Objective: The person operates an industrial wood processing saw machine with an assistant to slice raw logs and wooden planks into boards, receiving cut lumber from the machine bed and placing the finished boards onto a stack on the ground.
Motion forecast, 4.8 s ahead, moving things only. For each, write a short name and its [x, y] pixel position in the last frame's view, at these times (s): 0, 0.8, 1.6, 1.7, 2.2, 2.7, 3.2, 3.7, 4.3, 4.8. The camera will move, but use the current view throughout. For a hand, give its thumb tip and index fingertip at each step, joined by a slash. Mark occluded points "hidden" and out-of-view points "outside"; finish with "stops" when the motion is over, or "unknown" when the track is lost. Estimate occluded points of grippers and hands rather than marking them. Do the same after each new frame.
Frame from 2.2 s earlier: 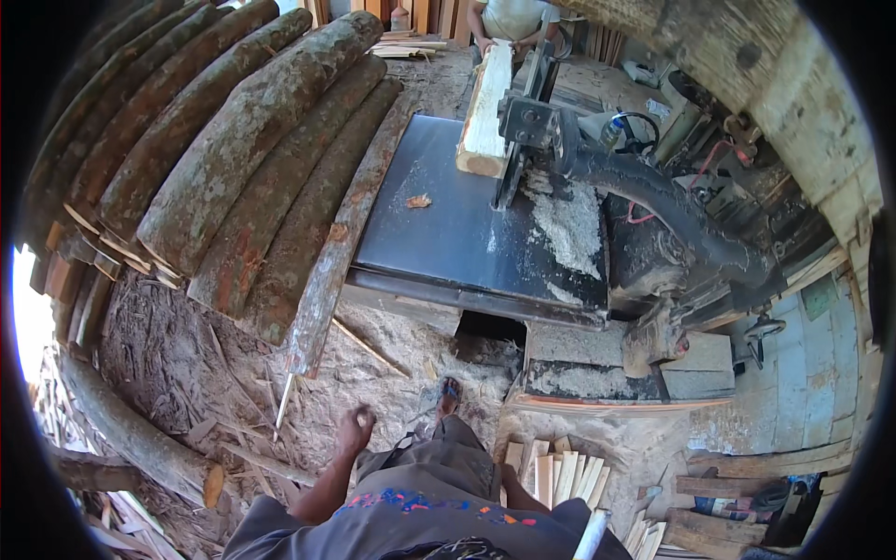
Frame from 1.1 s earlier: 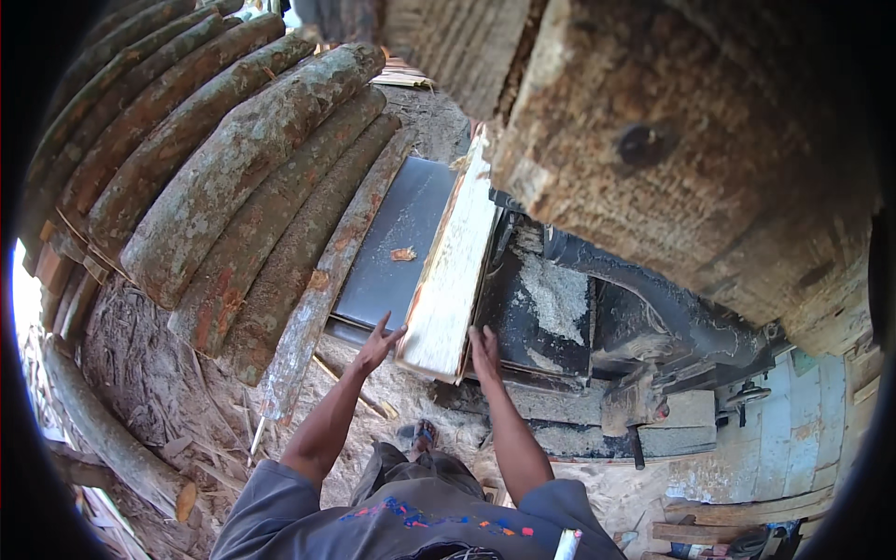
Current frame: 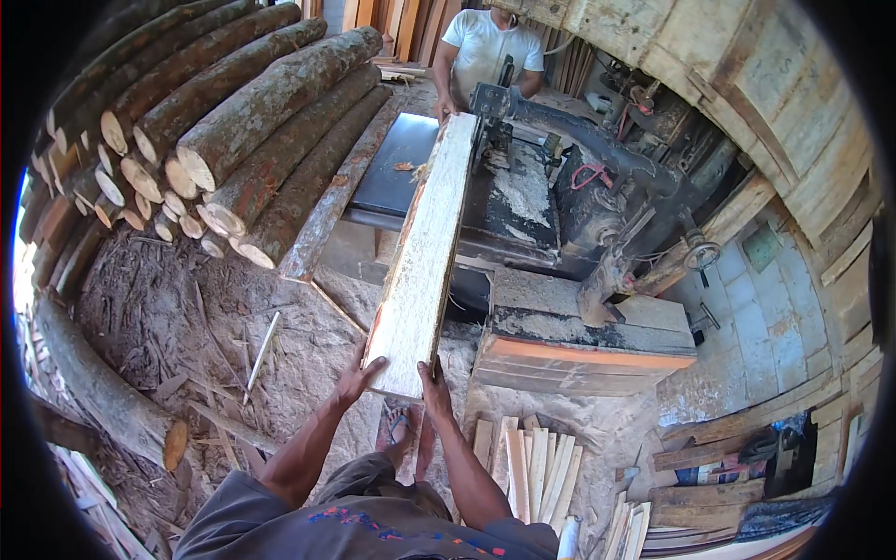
squared timber with bark edge: [424, 252] [376, 409] [498, 180] [498, 180] [498, 180] [498, 180] [458, 131] [442, 187] [415, 330] [415, 352]
pale rough-sawn board: hidden [474, 338] [432, 391] [447, 440] [476, 479] stops
left hand: [383, 362]/[365, 339] [346, 517]/[330, 485] [456, 290]/[460, 288] [502, 352]/[500, 339] [429, 473]/[432, 465] [300, 383]/[298, 384] [421, 208]/[403, 210] [409, 293]/[392, 280] [381, 427]/[367, 401] [384, 492]/[367, 464]
right hand: [421, 365]/[434, 358] [479, 518]/[475, 506] outside outside [491, 542]/[488, 541] [474, 419]/[475, 421] [472, 219]/[478, 223] [448, 289]/[451, 290] [426, 427]/[440, 412] [488, 491]/[472, 502]

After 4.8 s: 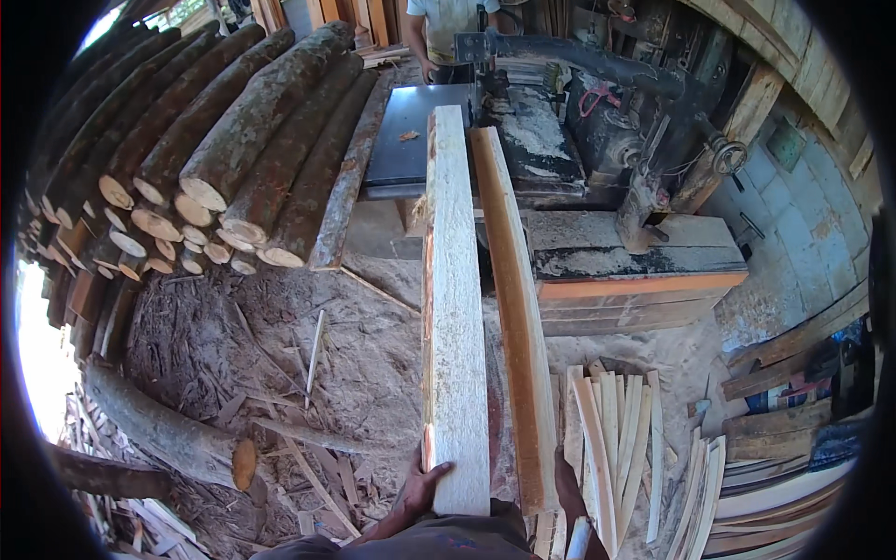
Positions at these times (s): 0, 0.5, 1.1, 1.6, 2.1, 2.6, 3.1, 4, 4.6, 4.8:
squared timber with bark edge: [455, 308] [460, 132] [460, 132] [460, 132] [463, 122] [464, 165] [457, 291] [453, 135] [468, 88] [473, 73]
tan sawn board: [521, 315] [518, 316] [558, 448] stops
tan sawn board: hidden hidden hidden hidden hidden hidden hidden [513, 324] [624, 445] [624, 445]
left hand: [450, 466]/[431, 440] [464, 240]/[478, 251] [438, 422]/[432, 416] [414, 352]/[412, 356] [447, 175]/[435, 185] [454, 252]/[438, 249] [441, 374]/[430, 355] [449, 244]/[465, 251] [511, 448]/[519, 438] [405, 377]/[400, 371]
right hand: [560, 448]/[545, 462] [570, 497]/[560, 516] [566, 501]/[559, 504] [520, 371]/[522, 379] [494, 200]/[494, 217] [490, 284]/[489, 287] [485, 414]/[483, 401] [538, 517]/[554, 511] [601, 502]/[595, 502] [516, 458]/[514, 454]

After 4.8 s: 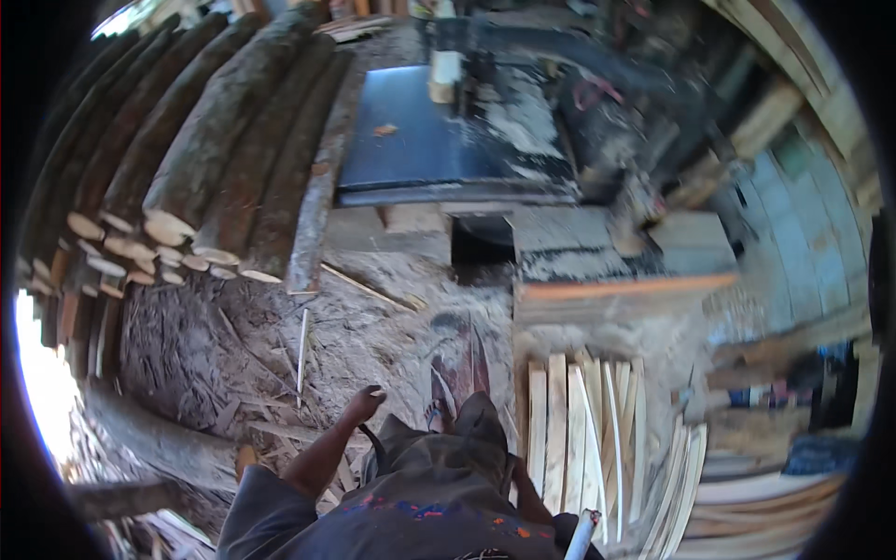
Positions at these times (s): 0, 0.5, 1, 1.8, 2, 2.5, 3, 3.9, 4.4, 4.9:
squared timber with bark edge: [445, 73] [445, 73] [410, 150] [421, 395] [427, 385] [423, 123] [424, 127] [425, 134] [419, 239] [434, 397]
tan sawn board: hidden hidden hidden [457, 310] [491, 332] [510, 356] [620, 441] stops
tan sawn board: hidden hidden hidden hidden hidden hidden hidden [442, 145] [445, 228] [454, 339]
left hand: [385, 396]/[379, 388] [395, 244]/[384, 245] [433, 259]/[410, 247] [450, 480]/[420, 447] [458, 480]/[428, 446] [509, 310]/[481, 290] [443, 448]/[443, 437] [431, 204]/[413, 203] [445, 360]/[418, 332] [457, 478]/[429, 443]
right hand: [500, 456]/[498, 451] [467, 237]/[469, 240] [449, 256]/[452, 257] [467, 481]/[485, 455] [526, 477]/[527, 479] [569, 523]/[580, 524] [578, 471]/[567, 476] [445, 199]/[453, 199] [452, 348]/[457, 330] [461, 468]/[467, 440]

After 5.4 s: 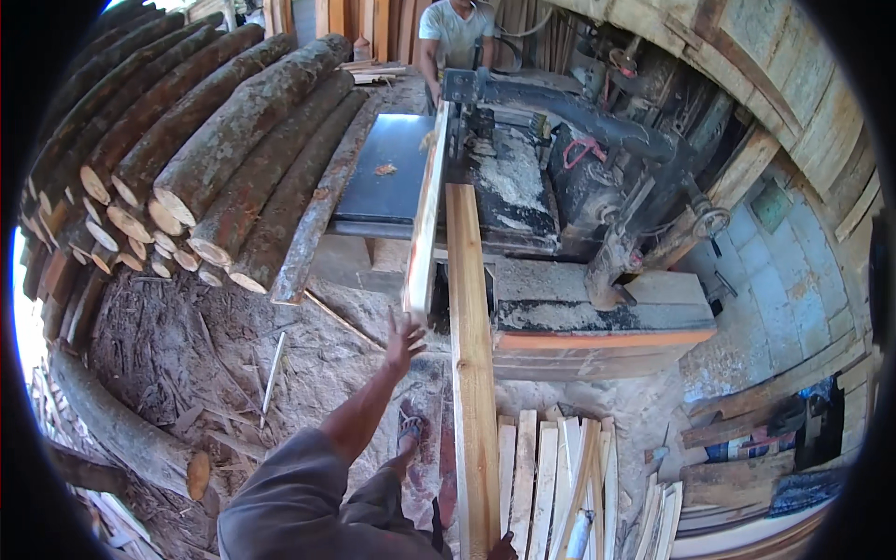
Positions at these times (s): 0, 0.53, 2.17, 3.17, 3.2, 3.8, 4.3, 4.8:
squared timber with bark edge: [426, 210] hidden [413, 293] [440, 227] [440, 227] [440, 227] [440, 227] [433, 145]
tan sawn board: [473, 371] [570, 492] [552, 486] hidden hidden hidden hidden hidden
tan sawn board: hidden hidden hidden [473, 410] [474, 420] [523, 473] hidden hidden
left hand: [406, 318]/[403, 313] [452, 493]/[454, 480] [425, 399]/[409, 378] [465, 360]/[445, 335] [482, 377]/[458, 348] [364, 485]/[357, 475] [388, 377]/[383, 378] [442, 256]/[431, 251]
right hand: [499, 544]/[507, 532] outside [433, 396]/[435, 384] outside outside [495, 512]/[504, 507] [456, 287]/[458, 289] [438, 274]/[445, 270]

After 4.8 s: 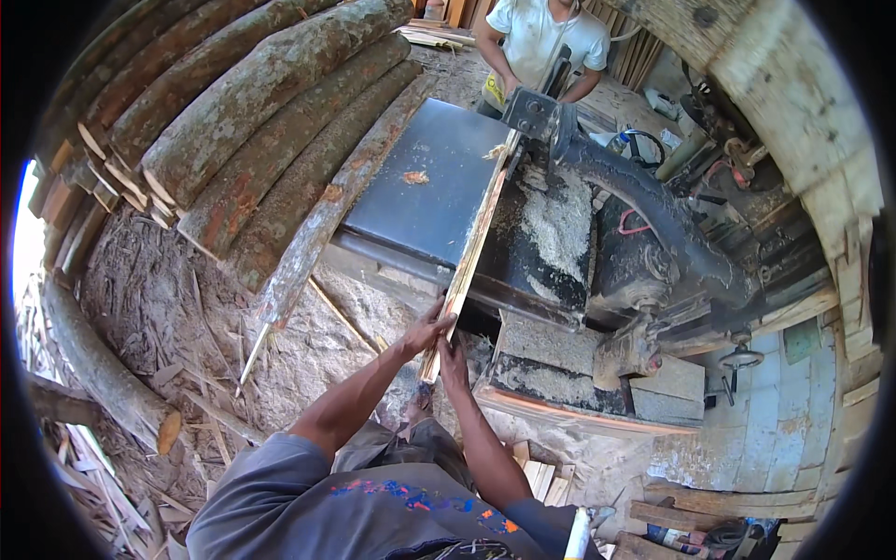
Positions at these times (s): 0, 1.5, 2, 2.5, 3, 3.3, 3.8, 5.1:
squared timber with bark edge: [468, 263] outside hidden hidden hidden hidden hidden hidden
long narrow bark-edged slab: [336, 193] hidden hidden [494, 204] [476, 257] [466, 281] [432, 363] [507, 470]
left hand: [452, 316]/[442, 298] outside [401, 492]/[404, 476] [436, 279]/[431, 275] [454, 345]/[441, 323] [427, 415]/[418, 387] [382, 529]/[380, 499] [353, 497]/[346, 484]

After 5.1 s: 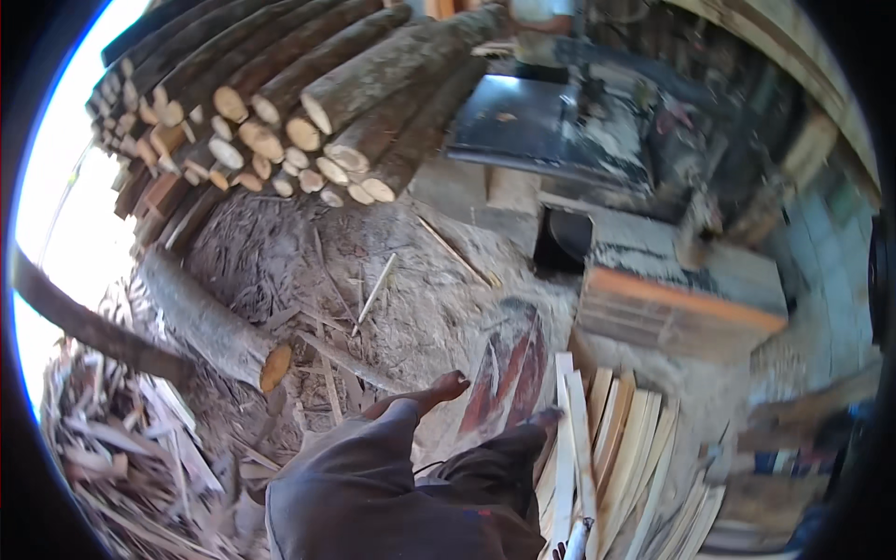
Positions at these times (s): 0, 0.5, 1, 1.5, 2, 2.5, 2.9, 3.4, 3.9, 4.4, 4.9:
brown stick tool with blue tip: hidden hidden hidden [672, 191] [633, 191] [462, 36] [445, 38] [479, 60] [551, 154] [661, 138] [618, 67]
white cigarette: [575, 539] [575, 539] [575, 539] [575, 539] [575, 539] [506, 68] [484, 55] [464, 125] [483, 160] [617, 140] [634, 110]
left hand: [470, 382]/[462, 377] [385, 250]/[389, 257] [405, 159]/[410, 167] [530, 111]/[543, 110] [432, 138]/[529, 98] [413, 104]/[494, 72] [415, 92]/[477, 58] [454, 129]/[463, 132] [476, 166]/[475, 166] [527, 125]/[610, 125] [507, 137]/[624, 110]
right hand: [586, 520]/[590, 519] [597, 349]/[599, 348] [645, 263]/[650, 262] [691, 259]/[697, 266] [665, 306]/[679, 300] [564, 137]/[565, 137] [555, 123]/[556, 125] [525, 134]/[528, 133] [570, 275]/[579, 262] [669, 282]/[676, 277] [628, 280]/[636, 275]

